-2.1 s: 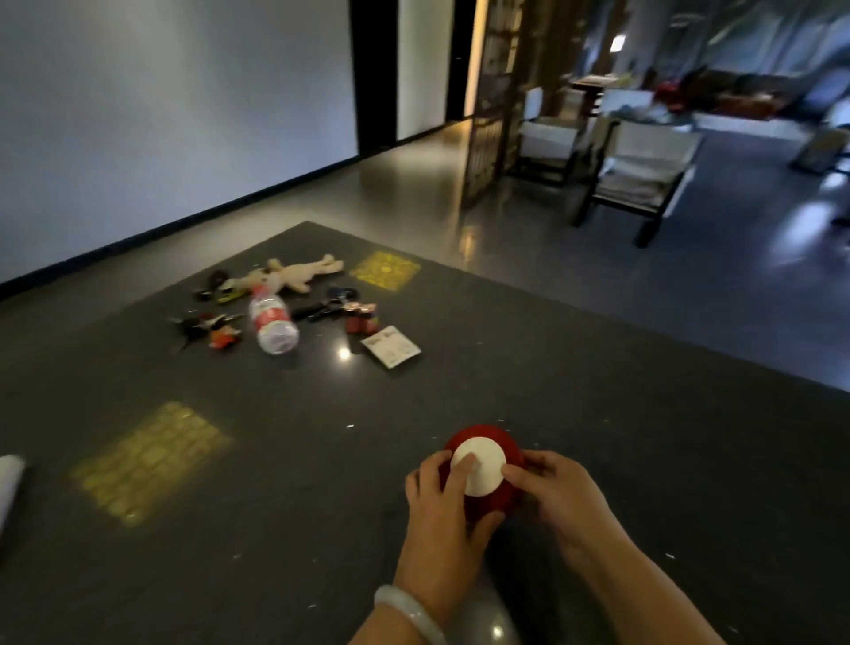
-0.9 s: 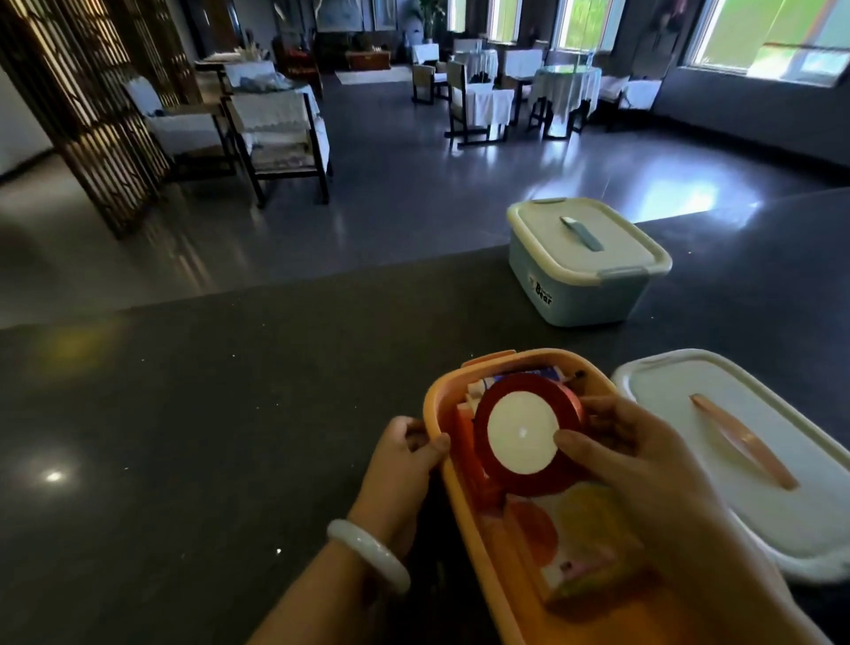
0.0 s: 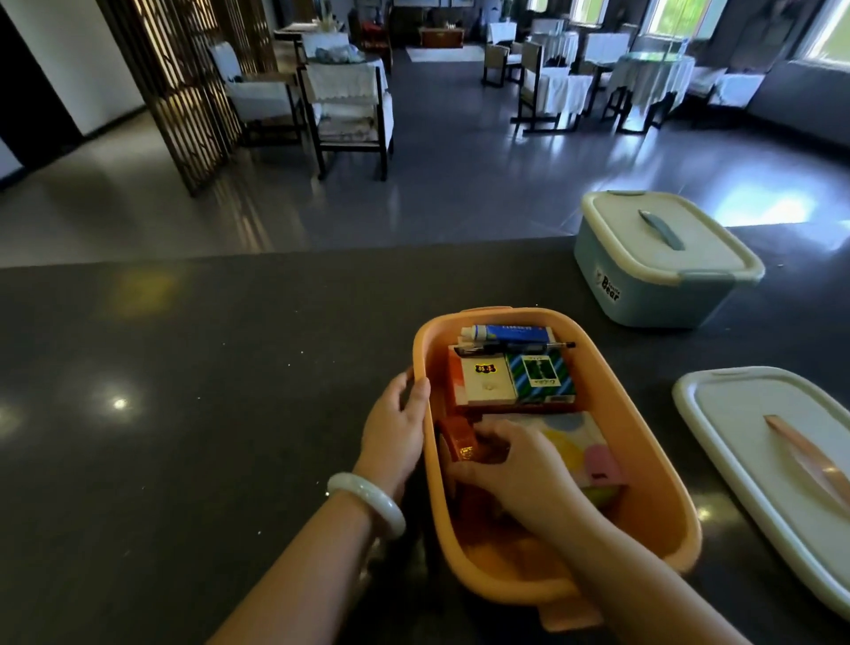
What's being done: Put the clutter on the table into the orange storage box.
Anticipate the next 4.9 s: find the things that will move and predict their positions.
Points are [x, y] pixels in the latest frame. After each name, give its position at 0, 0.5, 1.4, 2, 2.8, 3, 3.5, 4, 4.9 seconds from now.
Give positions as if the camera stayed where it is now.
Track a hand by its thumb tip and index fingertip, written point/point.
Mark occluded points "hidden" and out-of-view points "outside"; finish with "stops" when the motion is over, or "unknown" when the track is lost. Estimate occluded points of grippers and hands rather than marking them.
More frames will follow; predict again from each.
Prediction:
round red tin with white label: [458, 452] [458, 461] [455, 487] stops
yellow carded battery pack with white back: outside outside outside outside outside outside outside outside [45, 430]
left hand: [425, 375]/[410, 368] [423, 376]/[415, 374] [417, 380]/[412, 374] [58, 430]/[49, 395] outside outside outside outside outside
right hand: [447, 461]/[461, 423] [463, 447]/[461, 424] [459, 416]/[459, 390] [82, 426]/[87, 381] outside outside outside outside outside/[33, 408]

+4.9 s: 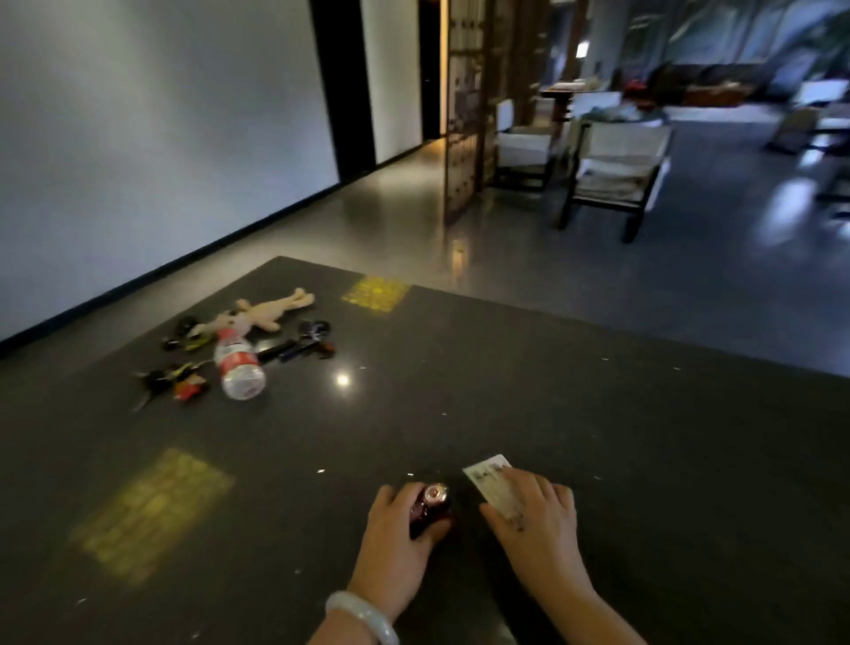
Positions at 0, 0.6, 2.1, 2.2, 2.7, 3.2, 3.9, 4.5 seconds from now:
yellow carded battery pack with white back: [495, 484] outside outside outside outside outside outside outside
pair of large red batteries: [430, 507] outside outside outside outside outside outside outside
left hand: [447, 519]/[438, 482] outside outside outside outside outside outside outside
right hand: [481, 506]/[501, 462] outside outside outside outside outside outside outside

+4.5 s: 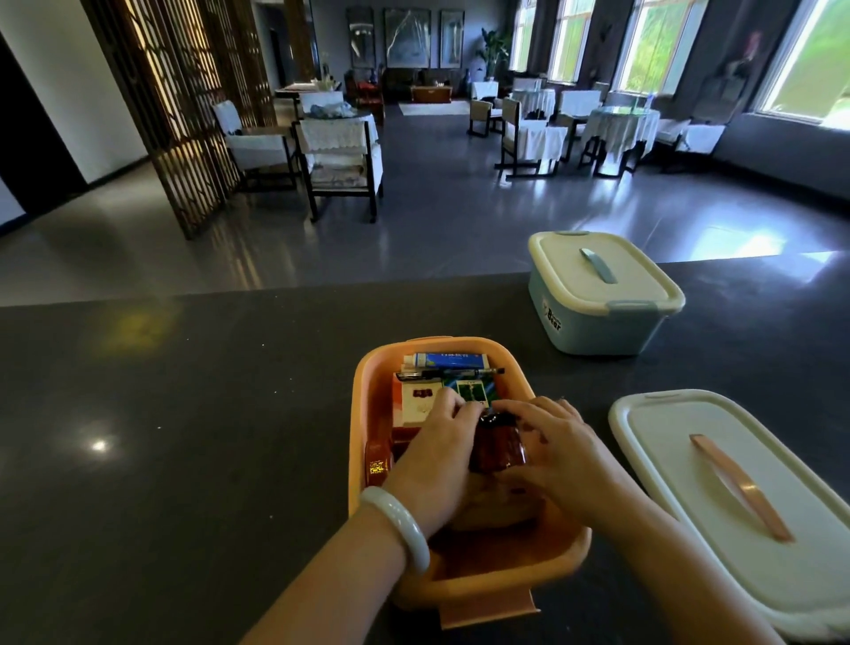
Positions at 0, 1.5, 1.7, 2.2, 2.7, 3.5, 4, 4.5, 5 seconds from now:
pair of large red batteries: [495, 443] [516, 450] [507, 450] stops
left hand: [487, 456]/[491, 394] [517, 468]/[491, 405] [515, 465]/[490, 401] [350, 426]/[330, 383] outside outside outside outside outside
right hand: [496, 468]/[493, 396] [533, 429]/[532, 396] [532, 426]/[531, 393] [389, 399]/[380, 374] [111, 481]/[66, 471] outside outside outside outside

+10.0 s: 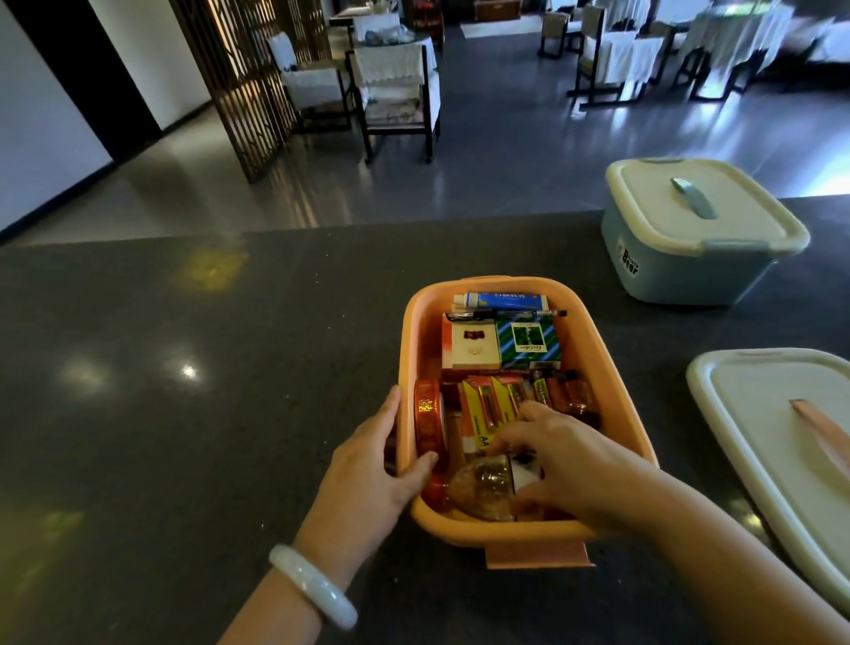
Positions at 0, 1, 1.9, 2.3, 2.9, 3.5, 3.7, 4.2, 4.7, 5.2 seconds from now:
plastic bottle with red cap and label: [499, 487] [501, 488] [521, 485] stops
left hand: [436, 455]/[396, 372] [433, 452]/[392, 376] [301, 460]/[292, 413] [31, 486]/[34, 447] outside outside outside outside outside outside
right hand: [499, 499]/[475, 440] [516, 482]/[483, 448] [356, 420]/[335, 385] [146, 425]/[121, 404] outside outside outside outside outside outside

